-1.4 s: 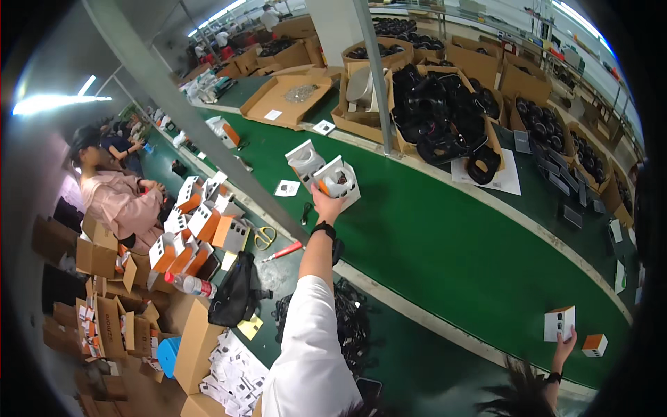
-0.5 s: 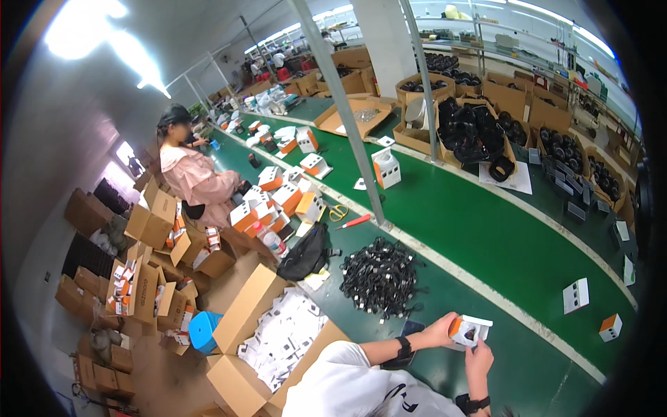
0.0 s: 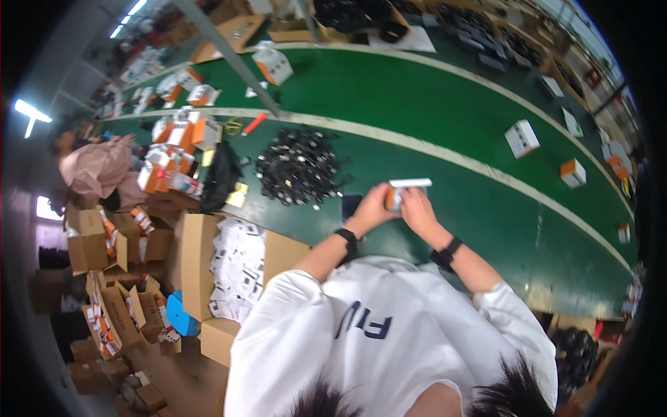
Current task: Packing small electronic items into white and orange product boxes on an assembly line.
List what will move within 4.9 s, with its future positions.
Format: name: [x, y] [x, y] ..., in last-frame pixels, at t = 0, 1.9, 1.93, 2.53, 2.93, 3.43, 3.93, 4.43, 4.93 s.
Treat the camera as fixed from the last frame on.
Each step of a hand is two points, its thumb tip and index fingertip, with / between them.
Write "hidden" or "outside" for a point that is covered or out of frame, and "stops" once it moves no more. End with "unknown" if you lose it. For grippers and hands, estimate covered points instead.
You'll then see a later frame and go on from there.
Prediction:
white and orange product box: [406, 195] [415, 208] [416, 209] [420, 211] [422, 212] [423, 209] [418, 197] stops
coiled black USB cable: [271, 80] [271, 80] [271, 80] [307, 109] [355, 104] [445, 201] hidden hidden hidden
left hand: [400, 214]/[396, 188] [397, 210]/[397, 195] [397, 210]/[398, 195] [410, 223]/[409, 210] [401, 213]/[402, 198] [406, 214]/[402, 207] [411, 212]/[411, 203] [407, 208]/[410, 198] [403, 209]/[408, 195]
right hand: [407, 203]/[404, 196] [380, 170]/[377, 169] [367, 156]/[365, 157] [309, 119]/[313, 117] [367, 126]/[367, 127] [440, 215]/[440, 208] [425, 203]/[423, 200] [428, 206]/[419, 199] [430, 209]/[423, 196]

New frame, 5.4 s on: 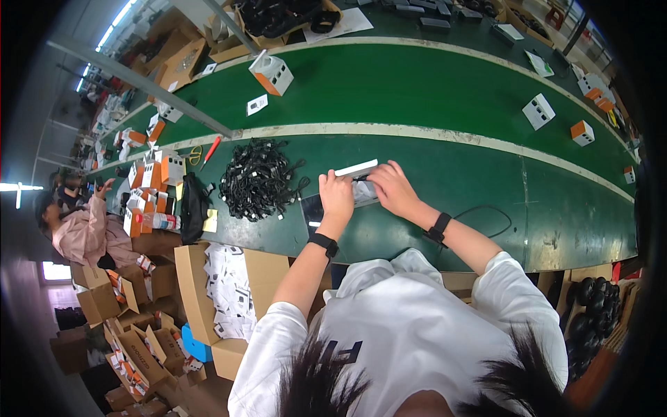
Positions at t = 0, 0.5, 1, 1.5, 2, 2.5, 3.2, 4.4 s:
white and orange product box: [359, 182] [360, 182] [361, 183] [357, 182] [359, 188] [358, 197] [358, 196] [474, 107]
white instruction leaflet: [256, 104] [256, 104] [256, 104] [256, 104] [256, 104] [256, 104] [256, 104] [296, 73]
left hand: [349, 186]/[349, 181] [350, 196]/[350, 186] [359, 196]/[362, 179] [353, 189]/[350, 184] [356, 199]/[349, 191] [353, 207]/[345, 186] [355, 211]/[358, 195] [315, 118]/[303, 105]
right hand: [380, 186]/[371, 174] [373, 194]/[373, 184] [374, 193]/[374, 181] [371, 193]/[371, 179] [371, 191]/[373, 165] [366, 202]/[367, 184] [368, 201]/[365, 188] [442, 97]/[442, 87]

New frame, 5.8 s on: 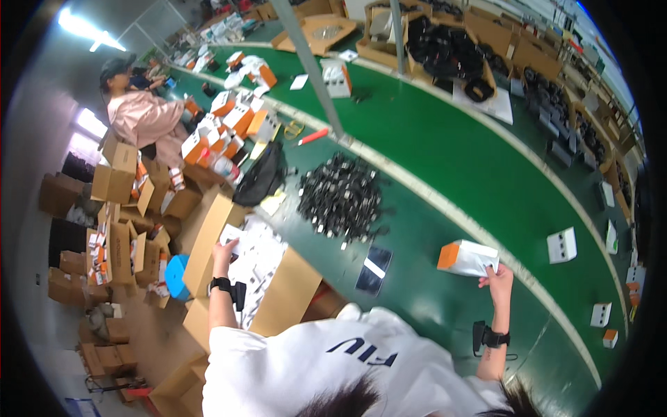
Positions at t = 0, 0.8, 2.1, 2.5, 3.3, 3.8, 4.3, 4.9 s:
white and orange product box: [467, 259] [442, 281] [441, 279] [439, 273] [446, 274] [435, 274] [445, 272] [446, 274]
coiled black USB cable: hidden [355, 227] [471, 283] [448, 286] [442, 277] [439, 273] hidden hidden
left hand: [241, 242]/[238, 244] [359, 230]/[356, 228] [448, 293]/[457, 284] [437, 286]/[444, 276] [433, 279]/[433, 276] [428, 284]/[430, 276] [437, 271]/[437, 273] [433, 281]/[439, 275]
right hand: [487, 266]/[484, 267] [459, 317]/[469, 307] [467, 287]/[468, 283] [448, 293]/[452, 286] [458, 284]/[458, 281] [441, 281]/[442, 273] stops

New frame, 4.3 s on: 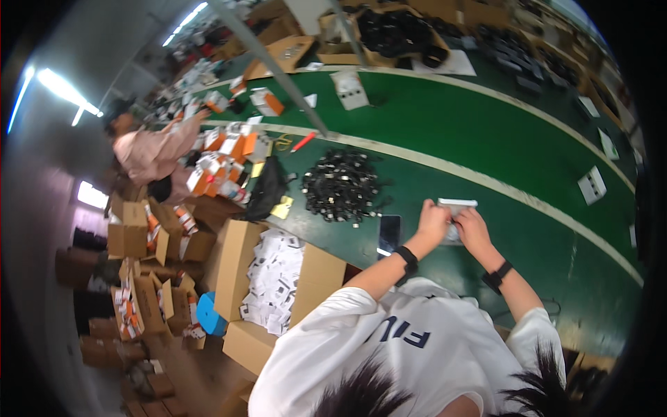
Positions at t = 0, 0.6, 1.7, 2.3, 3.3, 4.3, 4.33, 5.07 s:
white and orange product box: [592, 186] [592, 186] [592, 186] [592, 186] [554, 173] [571, 170] stops
white and orange product box: [454, 220] [456, 221] [446, 224] [449, 228] [556, 180] hidden hidden hidden
white and orange product box: [350, 89] [350, 89] [350, 89] [350, 89] [350, 89] [427, 149] [427, 155] [430, 167]
coiled black USB cable: [379, 105] [379, 105] [379, 105] [379, 105] [379, 105] [442, 100] [444, 98] [434, 148]
left hand: [446, 220]/[446, 221] [446, 229]/[449, 222] [442, 232]/[437, 209] [443, 244]/[451, 226] [385, 132]/[363, 117] [418, 198]/[407, 177] [418, 199]/[408, 177] [425, 190]/[418, 183]
right hand: [456, 225]/[455, 221] [457, 227]/[452, 222] [455, 231]/[460, 209] [460, 241]/[458, 227] [560, 189]/[570, 173] [442, 138]/[440, 138] [446, 139]/[444, 141] [434, 173]/[431, 166]

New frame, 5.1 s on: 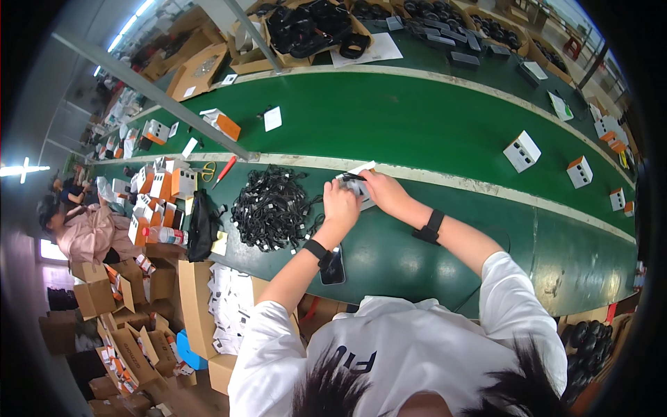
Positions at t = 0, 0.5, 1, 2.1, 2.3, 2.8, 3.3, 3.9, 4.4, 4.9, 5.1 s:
white and orange product box: [356, 188] [357, 182] [356, 177] [360, 180] [357, 180] [351, 181] [352, 173] [355, 185] [360, 190] [362, 206] [368, 209]
left hand: [360, 201]/[351, 195] [360, 188]/[356, 192] [358, 192]/[357, 176] [360, 203]/[350, 185] [355, 202]/[348, 188] [352, 205]/[357, 192] [354, 210]/[357, 195] [364, 218]/[363, 204] [368, 215]/[367, 203] [375, 222]/[367, 202] [374, 222]/[370, 203]
right hand: [366, 184]/[362, 176] [366, 181]/[361, 177] [374, 187]/[365, 180] [371, 191]/[369, 175] [371, 191]/[368, 173] [370, 194]/[363, 185] [371, 196]/[367, 191] [379, 203]/[372, 191] [388, 200]/[381, 195] [378, 199]/[378, 192] [383, 201]/[376, 192]

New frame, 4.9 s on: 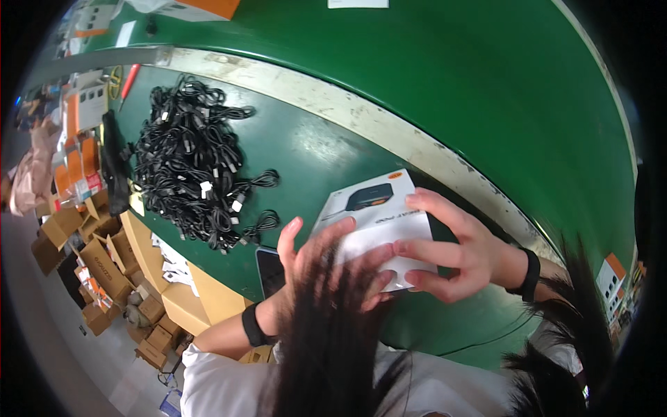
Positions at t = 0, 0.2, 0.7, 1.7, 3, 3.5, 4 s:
white and orange product box: [373, 231] [378, 232] [377, 228] [382, 180] [602, 228] stops
white and orange product box: [198, 8] [198, 8] [198, 8] [198, 8] outside [308, 12] [340, 210]
white instruction leaflet: [357, 4] [357, 4] [357, 4] [357, 4] [357, 4] [357, 4] [517, 59]
left hand: [382, 293]/[384, 264] [381, 292]/[391, 267] [381, 285]/[392, 269] [381, 272]/[405, 259] outside [346, 22]/outside [369, 278]/[350, 278]
right hand: [412, 271]/[420, 271] [420, 269]/[417, 261] [426, 280]/[422, 281] [418, 269]/[418, 236] [574, 174]/[581, 157] [547, 149]/[562, 122] [480, 63]/[516, 65]

